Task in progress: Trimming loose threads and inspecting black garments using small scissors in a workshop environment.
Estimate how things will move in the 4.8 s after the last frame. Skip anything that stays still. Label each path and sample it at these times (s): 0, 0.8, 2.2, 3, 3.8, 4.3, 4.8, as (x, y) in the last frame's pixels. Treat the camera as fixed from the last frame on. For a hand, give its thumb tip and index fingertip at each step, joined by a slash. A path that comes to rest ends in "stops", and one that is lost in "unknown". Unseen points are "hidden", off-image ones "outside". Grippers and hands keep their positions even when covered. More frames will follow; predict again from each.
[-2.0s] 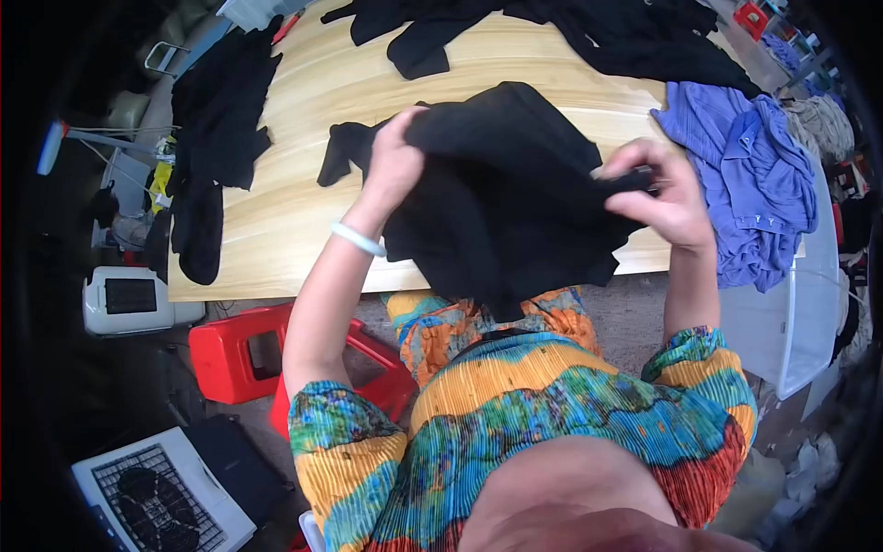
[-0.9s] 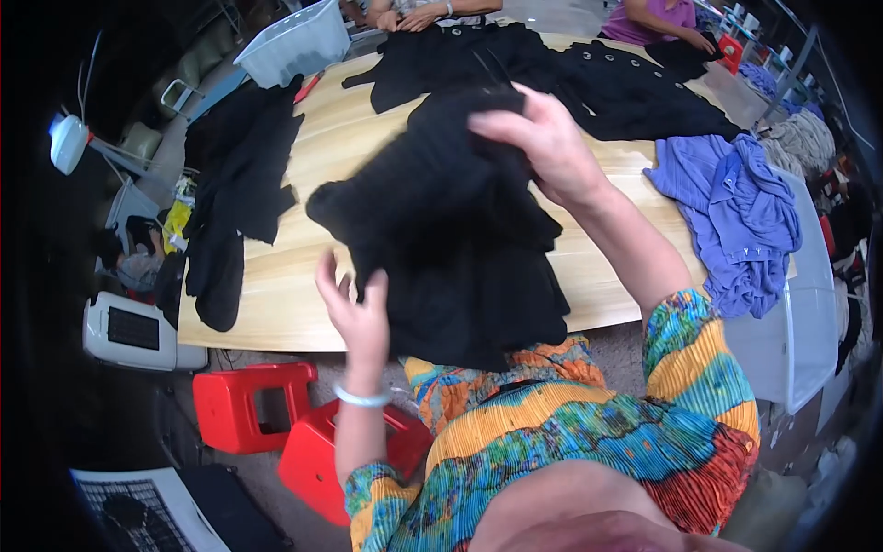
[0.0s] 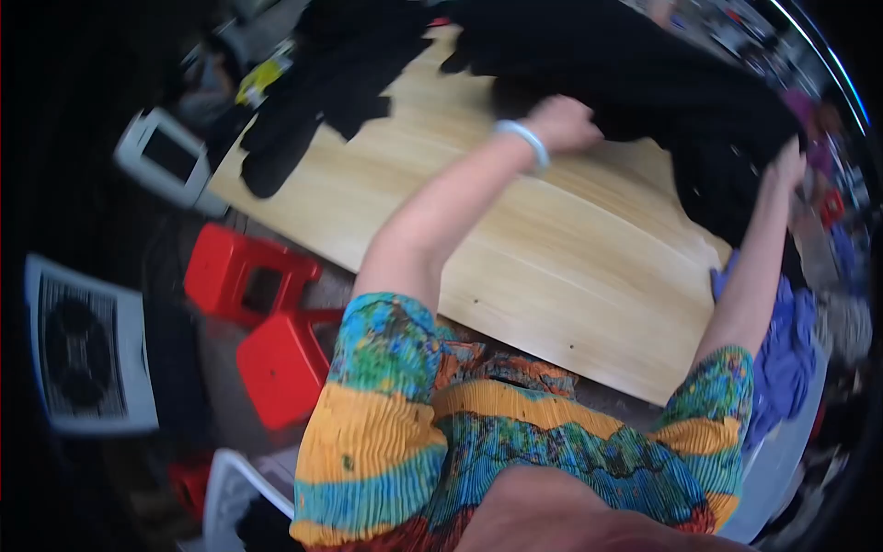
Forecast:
black buttoned garment: (648, 83) (579, 98) stops
red plastic stool: (287, 366) (287, 366) (303, 382) (312, 361) stops
large white plastic bin: (255, 504) (255, 504) (255, 504) (299, 545) (321, 549) (352, 547) (352, 547)
small metal thread snips: hidden (498, 197) (473, 226) (465, 223) (471, 209) (474, 194) (481, 180)
left hand: (565, 121)/(560, 104) (365, 400)/(361, 403) (329, 384)/(337, 384) (316, 503)/(317, 518) (274, 454)/(276, 471) outside outside
right hand: (778, 112)/(775, 107) (496, 198)/(492, 189) (478, 228)/(466, 213) (474, 226)/(462, 213) (470, 213)/(460, 200) (473, 196)/(466, 184) (481, 183)/(475, 173)

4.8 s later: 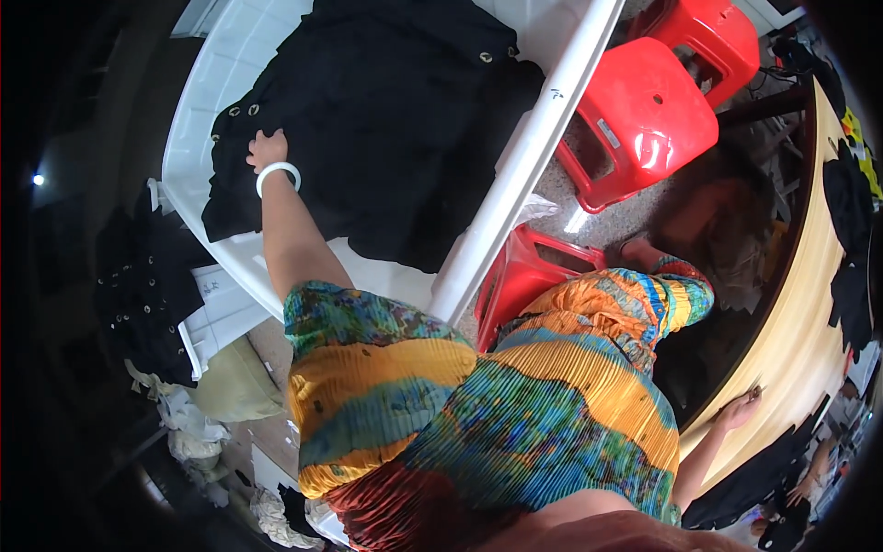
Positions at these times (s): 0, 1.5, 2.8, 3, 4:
black buttoned garment: (379, 131) (828, 450) (800, 342) (797, 347) (815, 335)
small metal thread snips: (753, 393) (688, 504) hidden hidden (746, 406)
right hand: (753, 395)/(759, 388) (700, 510)/(706, 504) (773, 389)/(772, 392) (767, 384)/(769, 387) (757, 401)/(748, 397)

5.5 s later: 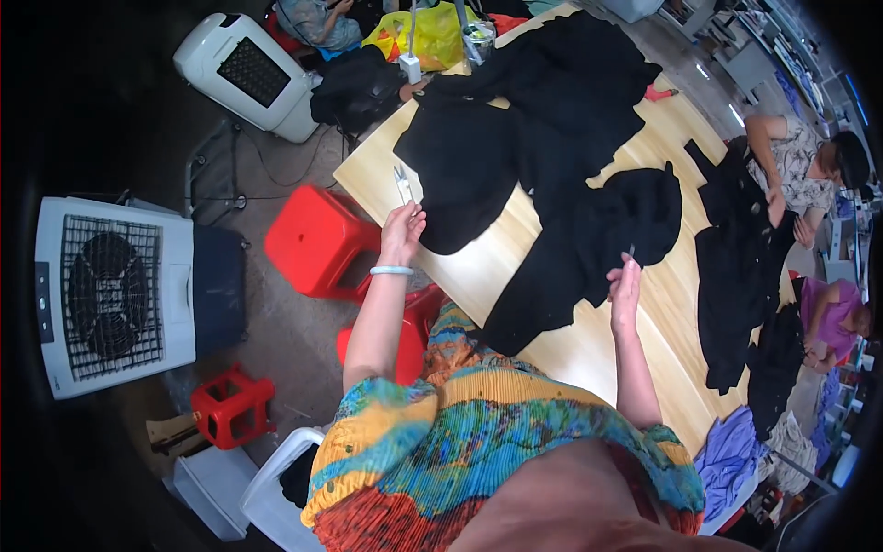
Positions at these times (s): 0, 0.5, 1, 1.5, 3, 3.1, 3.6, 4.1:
red plastic stool: (408, 338) (408, 338) (408, 338) (408, 338) (408, 338) (408, 338) (408, 338) (383, 351)
small metal thread snips: (629, 257) (512, 68) (499, 39) (494, 38) hidden hidden hidden hidden
small metal thread snips: (404, 188) (418, 186) (419, 186) (419, 186) (475, 198) (497, 201) (623, 292) hidden
left hand: (412, 201)/(412, 203) (420, 200)/(418, 203) (419, 205)/(419, 209) (419, 206)/(419, 211) (462, 224)/(469, 228) (466, 239)/(474, 247) (395, 353)/(393, 360) (463, 314)/(468, 308)
right hand: (631, 260)/(621, 254) (518, 77)/(516, 69) (510, 34)/(505, 31) (507, 41)/(500, 40) (467, 194)/(456, 207) (494, 202)/(480, 214) (618, 294)/(617, 291) (599, 321)/(606, 307)

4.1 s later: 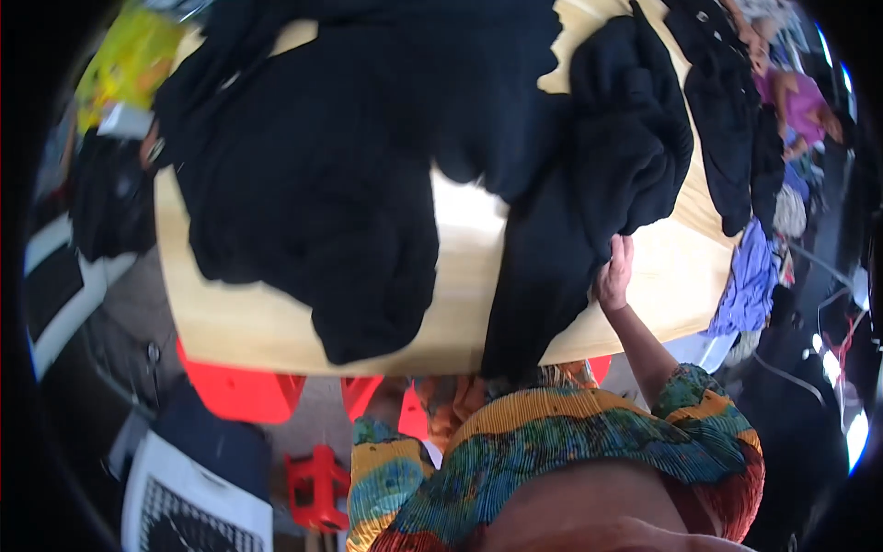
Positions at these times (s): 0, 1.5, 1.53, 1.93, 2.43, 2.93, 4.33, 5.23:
black buttoned garment: (593, 186) (593, 186) (593, 186) (593, 186) (593, 186) (593, 186) (593, 186) (572, 191)
red plastic stool: (393, 403) hidden hidden hidden hidden hidden hidden (418, 319)
small metal thread snips: hidden (596, 230) (595, 226) hidden hidden hidden hidden (557, 259)
left hand: (428, 302)/(425, 288) (456, 293)/(453, 292) (455, 292)/(452, 291) (400, 287)/(398, 289) (378, 279)/(378, 283) (431, 281)/(432, 273) (444, 224)/(438, 205) (556, 124)/(593, 115)
right hand: (606, 253)/(606, 233) (595, 238)/(603, 223) (594, 233)/(602, 219) (619, 222)/(628, 214) (626, 331)/(630, 331) (546, 308)/(547, 301) (514, 310)/(522, 304) (544, 261)/(567, 254)

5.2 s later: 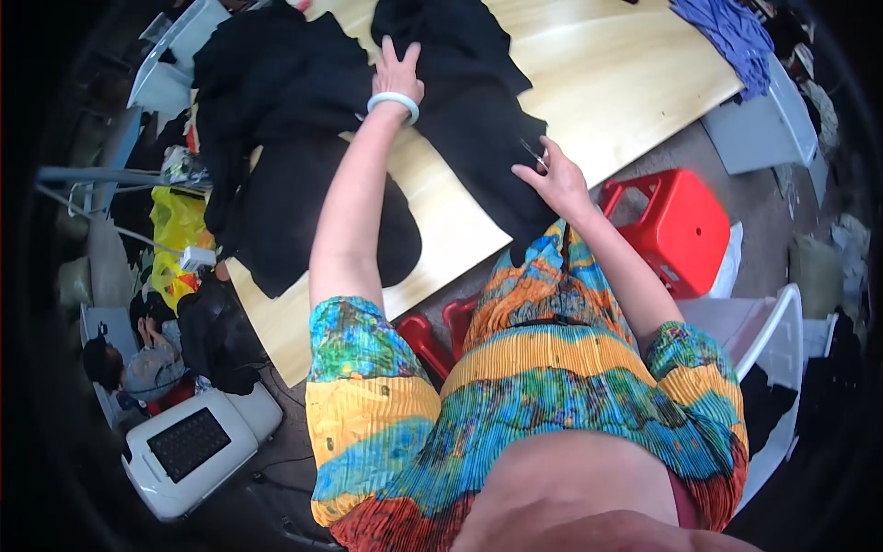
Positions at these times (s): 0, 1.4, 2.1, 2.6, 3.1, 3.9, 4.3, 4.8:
black buttoned garment: (469, 97) (446, 134) (403, 157) (403, 157) (416, 114) (404, 180) (399, 151) (403, 179)
small metal thread snips: (534, 156) (475, 158) (576, 74) (439, 106) outside (471, 170) (480, 185) (431, 146)
left hand: (411, 77)/(417, 44) (406, 101)/(407, 100) (370, 278)/(369, 254) (373, 221)/(350, 195) (256, 127)/(257, 101) (389, 202)/(394, 209) (356, 178)/(353, 160) (382, 192)/(378, 169)
right hand: (519, 168)/(543, 145) (456, 167)/(451, 159) (560, 77)/(552, 77) (455, 100)/(419, 96) (512, 1)/outside (470, 174)/(462, 158) (466, 196)/(459, 183) (441, 176)/(387, 138)

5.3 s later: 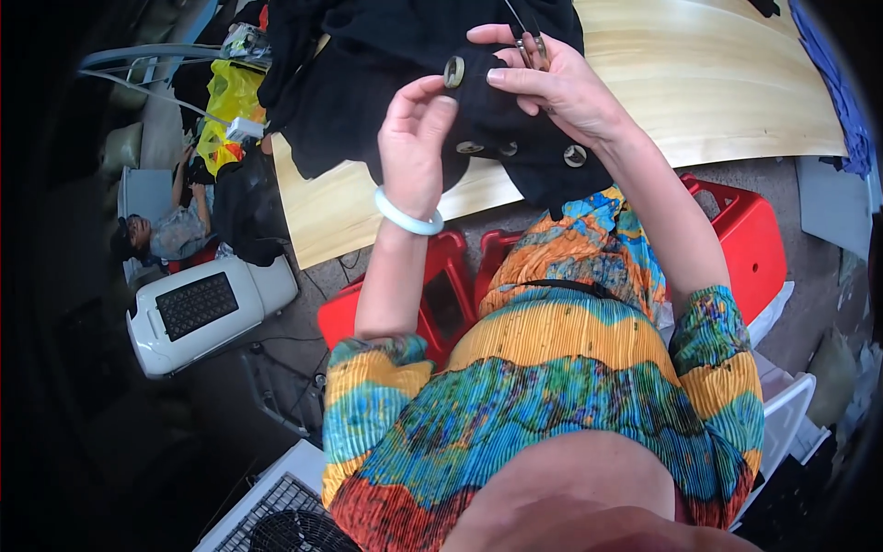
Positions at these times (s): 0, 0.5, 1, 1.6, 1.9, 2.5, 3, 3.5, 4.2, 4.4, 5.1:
black buttoned garment: (462, 90) (459, 96) (463, 96) (471, 96) (470, 94) (471, 103) (481, 107) (484, 110) (473, 113) (472, 112) (467, 101)
small metal thread snips: (527, 39) (525, 52) (503, 93) (498, 97) (493, 103) (511, 106) (501, 164) (517, 163) hidden hidden (530, 87)
left hand: (447, 99)/(441, 80) (453, 100)/(450, 88) (445, 88)/(463, 81) (463, 115)/(477, 100) (484, 127)/(490, 127) (480, 143)/(484, 152) (472, 148)/(473, 154) (479, 153)/(474, 162) (476, 148)/(474, 156) (482, 145)/(478, 153) (443, 50)/(454, 63)
right hand: (491, 78)/(476, 42) (494, 87)/(484, 54) (486, 116)/(484, 76) (499, 106)/(499, 94) (497, 115)/(500, 105) (514, 122)/(513, 111) (516, 167)/(520, 162) (511, 178)/(518, 167) (499, 173)/(499, 185) (491, 173)/(496, 182) (510, 121)/(504, 78)

